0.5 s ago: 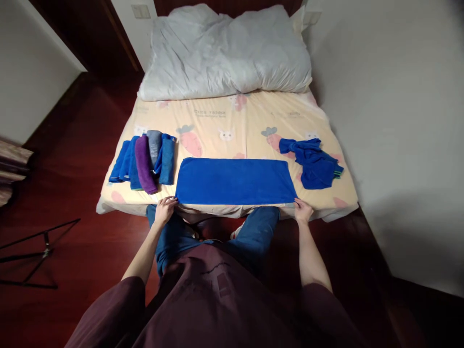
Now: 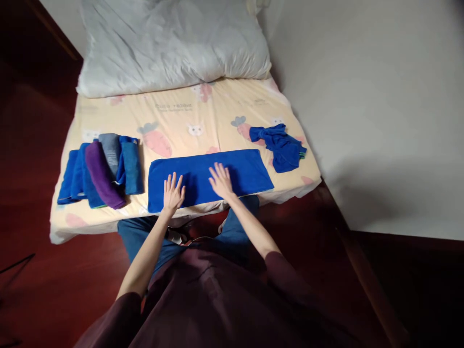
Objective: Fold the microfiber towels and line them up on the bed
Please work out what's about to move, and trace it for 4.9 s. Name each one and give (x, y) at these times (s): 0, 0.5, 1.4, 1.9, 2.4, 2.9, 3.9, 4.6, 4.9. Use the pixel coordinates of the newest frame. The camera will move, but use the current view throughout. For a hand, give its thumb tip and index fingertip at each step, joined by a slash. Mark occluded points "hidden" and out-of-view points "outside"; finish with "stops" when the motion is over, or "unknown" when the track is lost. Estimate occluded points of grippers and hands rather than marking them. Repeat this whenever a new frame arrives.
left hand: (183, 188)/(181, 177) (180, 193)/(175, 181) (170, 195)/(163, 184) (198, 180)/(197, 171) (172, 170)/(165, 161) (167, 168)/(161, 159) (168, 167)/(162, 159) (165, 196)/(160, 183) (154, 217)/(150, 205)
right hand: (212, 179)/(211, 168) (219, 180)/(220, 170) (253, 172)/(260, 165) (203, 174)/(203, 165) (213, 166)/(215, 158) (225, 158)/(228, 151) (247, 152)/(252, 145) (259, 178)/(261, 169) (245, 198)/(246, 191)

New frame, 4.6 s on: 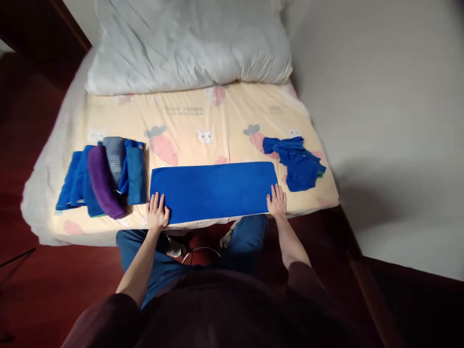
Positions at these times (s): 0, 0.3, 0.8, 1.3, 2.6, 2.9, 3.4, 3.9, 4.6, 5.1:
blue microfiber towel: (215, 191) (215, 191) (215, 191) (215, 191) (215, 191) (215, 193) (218, 195) (211, 201) (172, 205) (168, 309)
left hand: (169, 208)/(165, 194) (156, 233)/(153, 218) (151, 258)/(150, 246) (153, 258)/(150, 247) (222, 168)/(222, 164) (223, 162)/(221, 160) (220, 157)/(222, 155) (196, 130)/(196, 130) (47, 139)/(55, 118) (75, 286)/(92, 247)
right hand: (271, 195)/(274, 185) (255, 219)/(256, 210) (230, 227)/(229, 226) (225, 220)/(225, 220) (224, 217)/(223, 216) (226, 219)/(224, 219) (228, 222)/(227, 226) (261, 212)/(258, 209) (273, 158)/(281, 141) (274, 258)/(275, 229)

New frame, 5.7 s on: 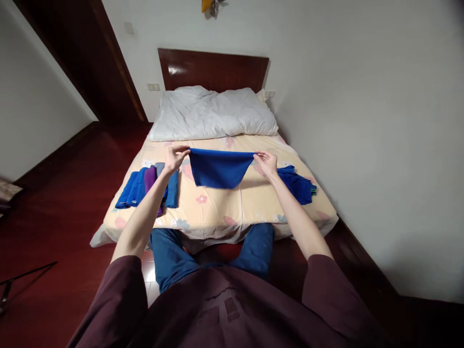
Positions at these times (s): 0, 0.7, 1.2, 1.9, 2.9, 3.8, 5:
blue microfiber towel: (220, 167) (218, 194) (219, 202) (218, 205) (218, 206) (218, 202) (219, 194)
left hand: (192, 151)/(190, 149) (196, 214)/(194, 212) (198, 225)/(194, 223) (202, 192)/(198, 195) (202, 177)/(200, 178) (200, 175)/(201, 175) (216, 184)/(214, 178)
right hand: (252, 154)/(255, 154) (237, 214)/(240, 213) (242, 224)/(243, 223) (236, 194)/(237, 195) unknown

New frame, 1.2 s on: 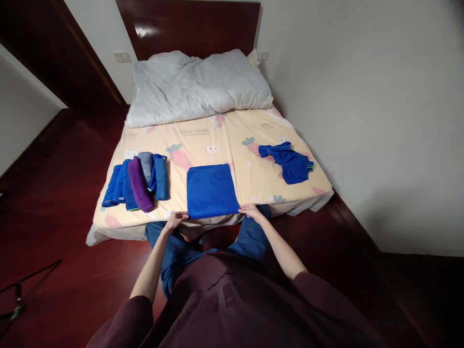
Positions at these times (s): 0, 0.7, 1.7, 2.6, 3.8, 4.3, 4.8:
left hand: (191, 218)/(188, 216) (193, 182)/(189, 185) (191, 165)/(190, 167) (190, 163)/(191, 163) (208, 172)/(205, 166) (208, 192)/(206, 183) (196, 207)/(192, 198)
right hand: (237, 211)/(239, 209) (229, 180)/(230, 181) unknown

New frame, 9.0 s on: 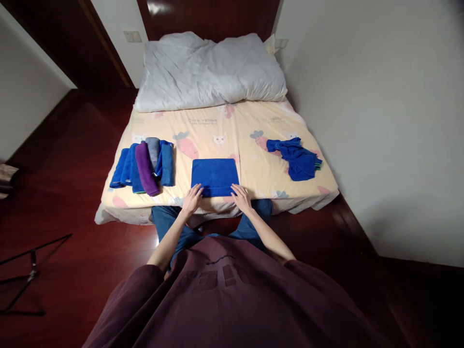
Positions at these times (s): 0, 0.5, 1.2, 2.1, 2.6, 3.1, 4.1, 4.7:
blue microfiber towel: (215, 177) (215, 177) (215, 177) (215, 181) (215, 183) (216, 183) (216, 184) (216, 187)
left hand: (201, 195)/(204, 187) (200, 196)/(206, 187) (195, 201)/(203, 194) (189, 201)/(197, 195) (193, 194)/(193, 193) (192, 192)/(191, 193) (192, 191)/(191, 192) (184, 200)/(185, 193)
right hand: (233, 193)/(230, 186) (231, 195)/(227, 187) (237, 200)/(229, 195) (239, 198)/(233, 194) (235, 192)/(237, 195) (237, 189)/(242, 195) (237, 190)/(239, 194) (252, 192)/(249, 186)

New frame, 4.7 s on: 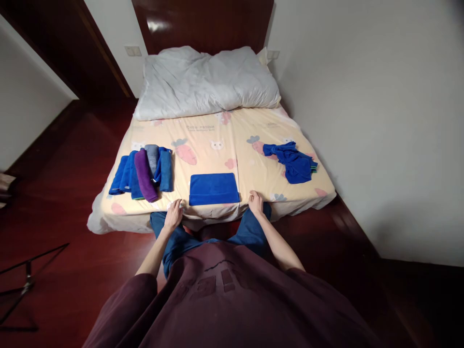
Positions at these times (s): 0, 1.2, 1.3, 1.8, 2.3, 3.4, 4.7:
left hand: (183, 205)/(184, 197) (193, 207)/(201, 199) (192, 208)/(200, 199) (191, 206)/(196, 199) (192, 200)/(191, 202) (192, 199)/(189, 199) (194, 206)/(200, 197)
right hand: (250, 195)/(247, 190) (237, 203)/(229, 198) (237, 204)/(229, 199) (237, 201)/(232, 196) (236, 195)/(237, 197) (234, 193)/(237, 197) (237, 202)/(228, 195)

